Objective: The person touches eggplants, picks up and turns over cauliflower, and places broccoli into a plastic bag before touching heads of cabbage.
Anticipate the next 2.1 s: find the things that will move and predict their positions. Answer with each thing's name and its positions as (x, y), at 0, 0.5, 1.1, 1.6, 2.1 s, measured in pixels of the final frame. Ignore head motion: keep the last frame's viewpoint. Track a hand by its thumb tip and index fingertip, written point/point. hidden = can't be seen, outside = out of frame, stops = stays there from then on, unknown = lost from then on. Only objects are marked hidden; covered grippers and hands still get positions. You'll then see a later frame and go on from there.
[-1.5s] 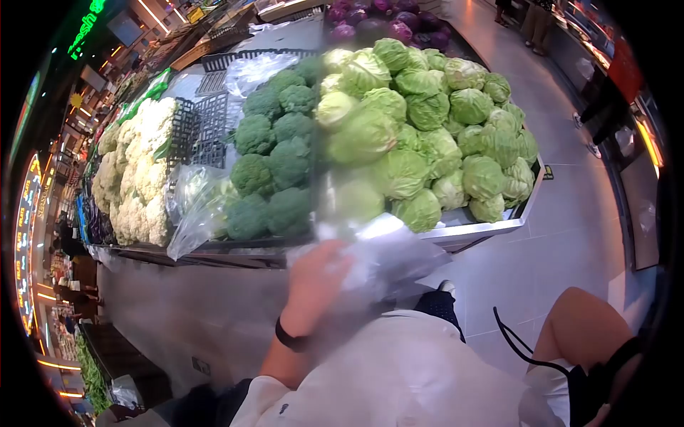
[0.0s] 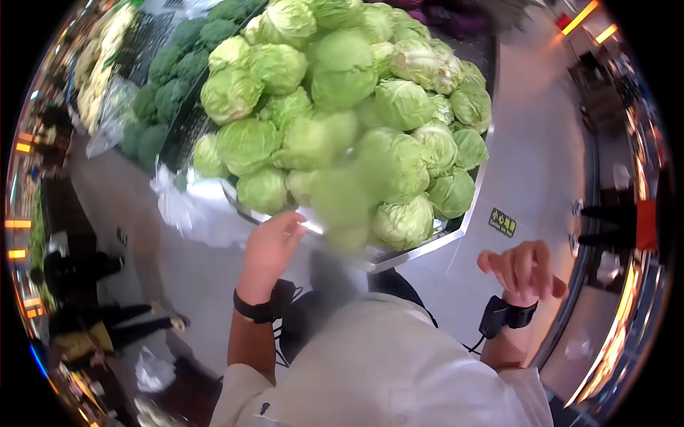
green cabbage head: (344, 205) (344, 205) (344, 205) (332, 201) (326, 201)
left hand: (301, 230)/(297, 228) (312, 268)/(306, 261) (332, 249)/(327, 240) (365, 231)/(328, 192) (341, 227)/(302, 204)
right hand: (567, 291)/(542, 303) (454, 199)/(443, 207) (428, 198)/(421, 206) (361, 188)/(340, 175) (354, 186)/(330, 168)

